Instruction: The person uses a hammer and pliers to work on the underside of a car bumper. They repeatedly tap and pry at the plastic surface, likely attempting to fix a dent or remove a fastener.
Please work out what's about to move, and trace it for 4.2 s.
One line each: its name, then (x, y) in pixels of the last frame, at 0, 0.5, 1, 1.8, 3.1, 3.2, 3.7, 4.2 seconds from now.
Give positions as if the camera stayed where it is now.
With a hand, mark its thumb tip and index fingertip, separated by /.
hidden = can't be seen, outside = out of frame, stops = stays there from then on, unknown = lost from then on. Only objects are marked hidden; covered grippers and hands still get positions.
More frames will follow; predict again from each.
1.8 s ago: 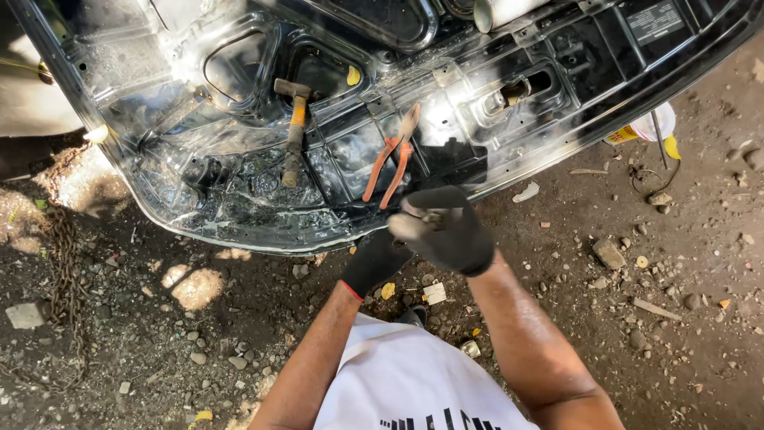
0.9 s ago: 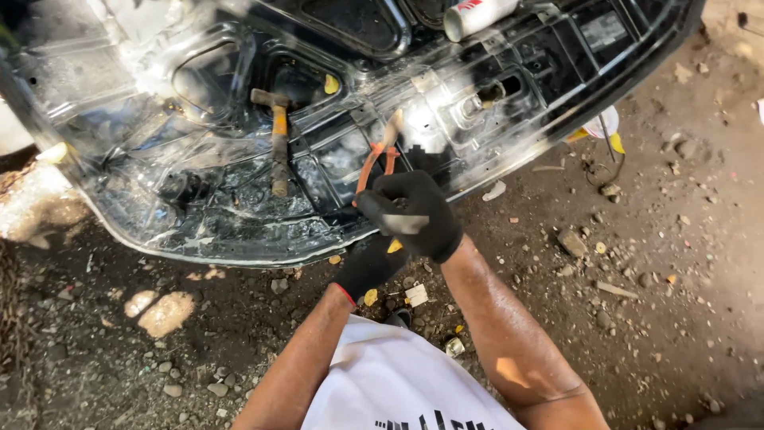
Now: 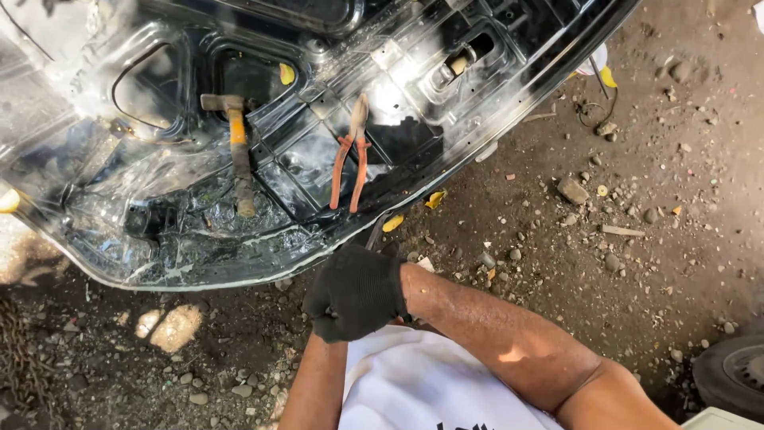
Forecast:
long flathead screwdriver: (374, 238) (386, 239) hidden hidden (430, 218) (437, 215) (475, 203) (437, 245)
left hand: (311, 306)/(334, 299) (315, 261)/(329, 244) (347, 226)/(365, 203) (353, 253)/(370, 229) (403, 243)/(392, 212) (403, 243)/(392, 214) (397, 244)/(387, 215) (406, 250)/(394, 216)
right hand: (323, 326)/(333, 313) (327, 334)/(340, 318) (290, 306)/(333, 285) (307, 333)/(317, 323) (471, 212)/(468, 239) (488, 204)/(474, 224) (552, 157)/(534, 193) (470, 262)/(459, 290)

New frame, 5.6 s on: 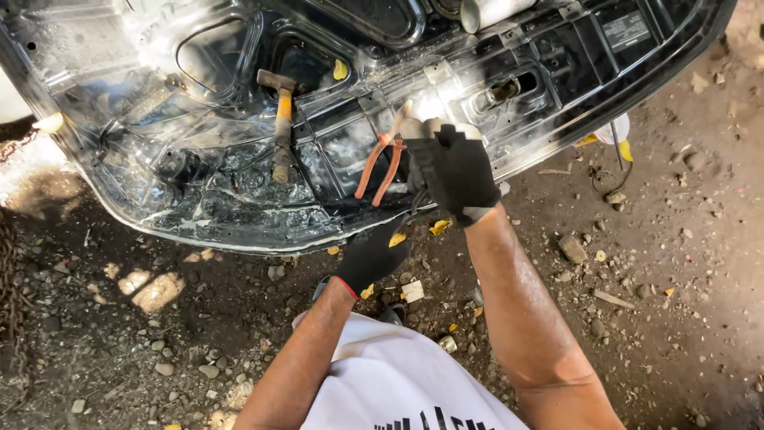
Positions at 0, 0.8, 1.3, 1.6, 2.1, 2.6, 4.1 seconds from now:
long flathead screwdriver: (420, 197) (481, 203) (447, 203) (426, 203) (435, 245) (455, 283) (426, 274)
left hand: (407, 247)/(405, 213) (406, 247)/(401, 214) (406, 249)/(402, 219) (410, 252)/(405, 215) (410, 250)/(407, 214) (410, 254)/(404, 216) (397, 260)/(396, 215)
right hand: (413, 129)/(413, 156) (520, 158)/(503, 182) (398, 187)/(406, 183) (436, 196)/(426, 207) (458, 265)/(448, 284) (467, 320)/(477, 292) (432, 279)/(413, 288)

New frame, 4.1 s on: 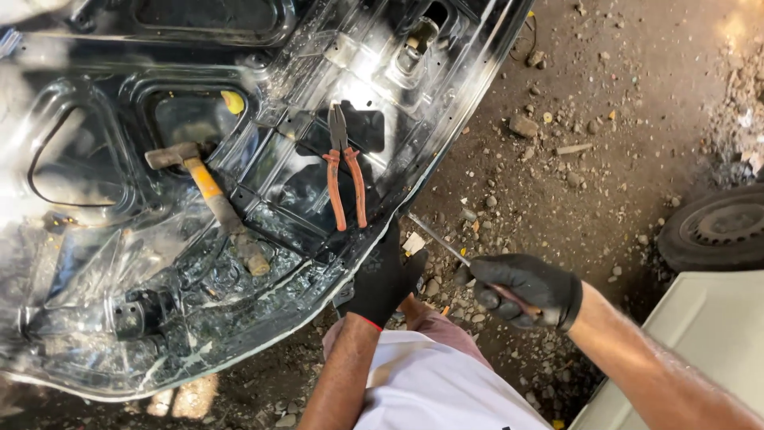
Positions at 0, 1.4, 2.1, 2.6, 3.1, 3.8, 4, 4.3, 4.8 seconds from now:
long flathead screwdriver: (469, 265) (477, 320) (466, 267) (502, 276) (462, 232) (448, 225) (456, 233) (507, 240) (513, 237)
left hand: (424, 258)/(393, 213) (438, 288)/(406, 237) (451, 265)/(439, 227) (453, 251)/(440, 217) (441, 260)/(410, 222) (425, 247)/(388, 215) (422, 235)/(399, 210) (421, 229)/(389, 209) (416, 225)/(402, 214)
right hand: (480, 268)/(464, 285) (485, 340)/(482, 333) (472, 280)/(460, 281) (522, 341)/(500, 273) (473, 235)/(467, 237) (466, 250)/(475, 244) (479, 255)/(482, 247) (494, 282)/(484, 262) (541, 282)/(519, 249)

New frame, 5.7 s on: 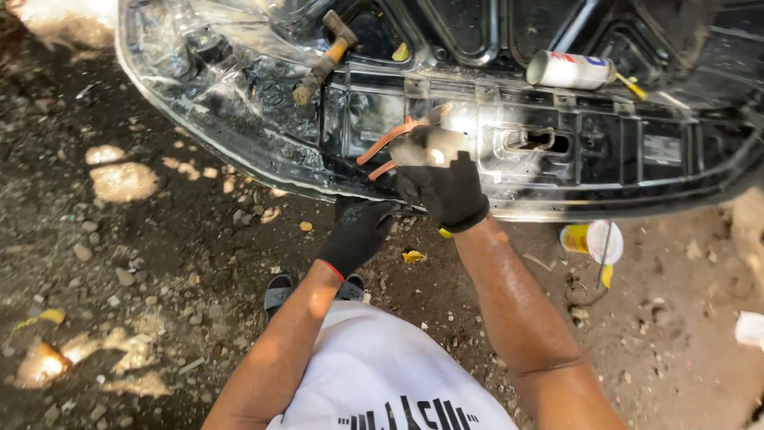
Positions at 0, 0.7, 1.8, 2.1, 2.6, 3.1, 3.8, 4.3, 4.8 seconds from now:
long flathead screwdriver: hidden hidden (433, 156) (438, 165) (422, 209) (420, 265) (413, 287) (433, 283) (438, 284)
left hand: (391, 220)/(398, 206) (400, 232)/(405, 206) (398, 231)/(397, 208) (395, 229)/(395, 210) (395, 213)/(400, 201) (398, 225)/(401, 201) (403, 234)/(400, 193) (399, 234)/(399, 194) (397, 237)/(397, 194)
right hand: (397, 156)/(400, 157) (448, 178)/(434, 182) (461, 59)/(461, 105) (461, 97)/(456, 126) (454, 200)/(442, 235) (402, 306)/(404, 295) (406, 324)/(411, 306) (440, 303)/(437, 280) (436, 301)/(439, 276)

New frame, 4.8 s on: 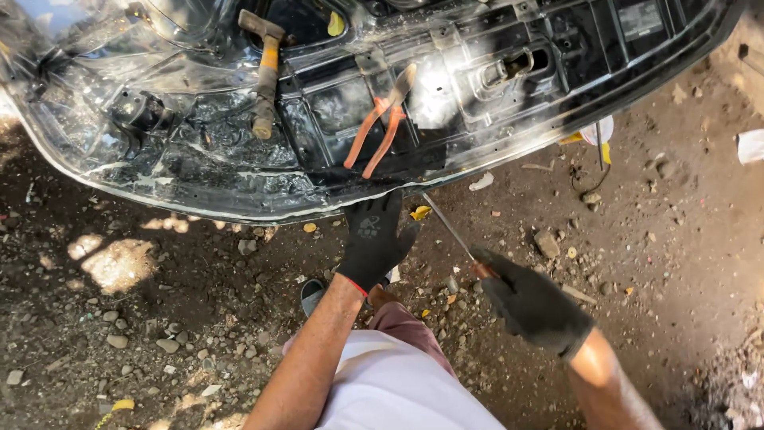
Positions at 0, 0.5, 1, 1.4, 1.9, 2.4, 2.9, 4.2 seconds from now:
orange-handled pliers: (387, 115) (387, 115) (387, 115) (387, 115) (387, 115) (387, 115) (387, 115) (477, 274)
long flathead screwdriver: (475, 263) (457, 280) (441, 287) (462, 279) (457, 263) (454, 272) (440, 275) (460, 293)
left hand: (414, 230)/(397, 189) (413, 226)/(399, 195) (409, 230)/(403, 203) (417, 237)/(403, 198) (409, 216)/(407, 200) (417, 240)/(399, 197) (455, 296)/(460, 264) (495, 332)/(471, 294)
right hand: (481, 282)/(471, 253) (464, 306)/(458, 275) (445, 306)/(449, 283) (465, 296)/(460, 255) (466, 302)/(457, 253) (456, 301)/(452, 256) (478, 266)/(465, 267) (491, 279)/(456, 274)

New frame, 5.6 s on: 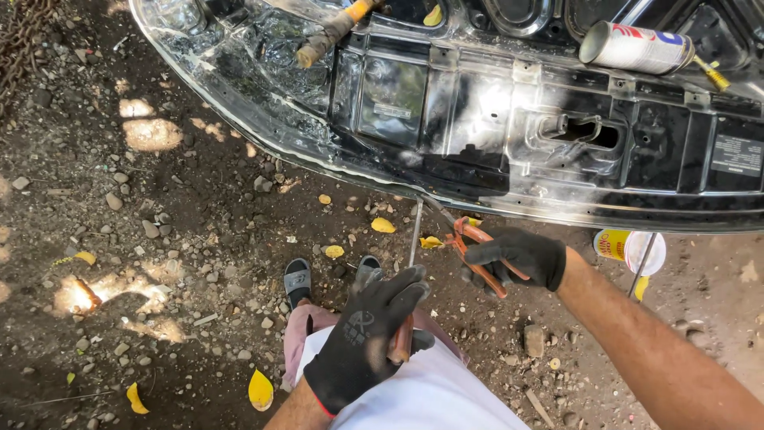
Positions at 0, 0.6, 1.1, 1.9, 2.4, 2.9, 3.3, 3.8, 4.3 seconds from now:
orange-handled pliers: (464, 241) (458, 251) (455, 253) (502, 284) (507, 177) (524, 162) stops
long flathead screwdriver: (407, 287) (406, 299) (404, 301) (394, 302) (403, 313) (387, 284) (403, 257) (442, 278) (428, 275)
left hand: (427, 347)/(420, 288) (420, 336)/(397, 296) (413, 330)/(408, 319) (406, 329)/(406, 326) (405, 333)/(414, 335) (381, 300)/(389, 302) (398, 251)/(409, 285) (420, 265)/(437, 296) (383, 247)/(411, 210)
right hand: (470, 255)/(459, 254) (459, 284)/(456, 274) (456, 287)/(450, 270) (497, 308)/(491, 291) (503, 203)/(520, 161) (420, 293)/(418, 250) (409, 291)/(433, 240) (424, 325)/(441, 299) (407, 311)/(421, 302)

